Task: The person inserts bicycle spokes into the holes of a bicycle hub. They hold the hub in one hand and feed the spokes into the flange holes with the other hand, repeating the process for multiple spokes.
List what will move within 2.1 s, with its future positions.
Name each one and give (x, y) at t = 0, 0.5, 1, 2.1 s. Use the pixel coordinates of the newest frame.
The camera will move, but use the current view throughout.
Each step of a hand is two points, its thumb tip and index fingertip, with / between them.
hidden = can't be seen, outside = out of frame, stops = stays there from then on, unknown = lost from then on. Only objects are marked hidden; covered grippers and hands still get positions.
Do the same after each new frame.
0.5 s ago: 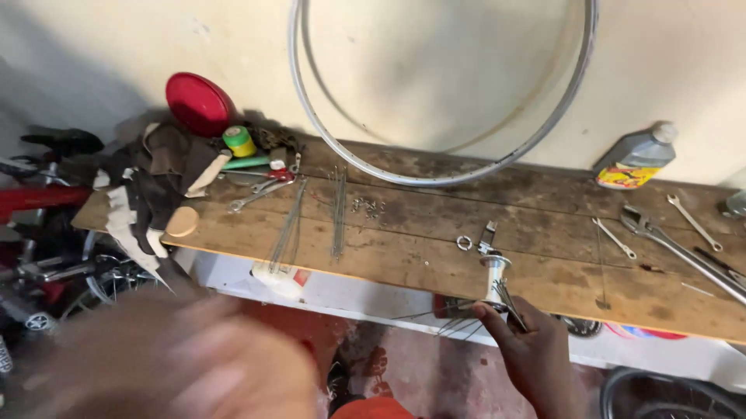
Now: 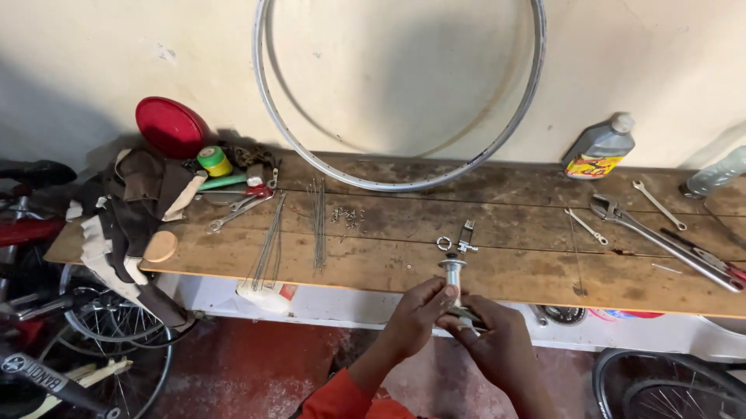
silver bicycle hub: (452, 283) (442, 266) (444, 257) (450, 264)
bundle of metal spokes: (469, 317) (510, 300) (514, 284) (550, 295)
left hand: (453, 290)/(464, 295) (438, 258)/(463, 274) (442, 251)/(463, 261) (470, 293)/(478, 285)
right hand: (444, 321)/(452, 315) (479, 305)/(487, 302) (493, 285)/(488, 281) (617, 266)/(608, 278)

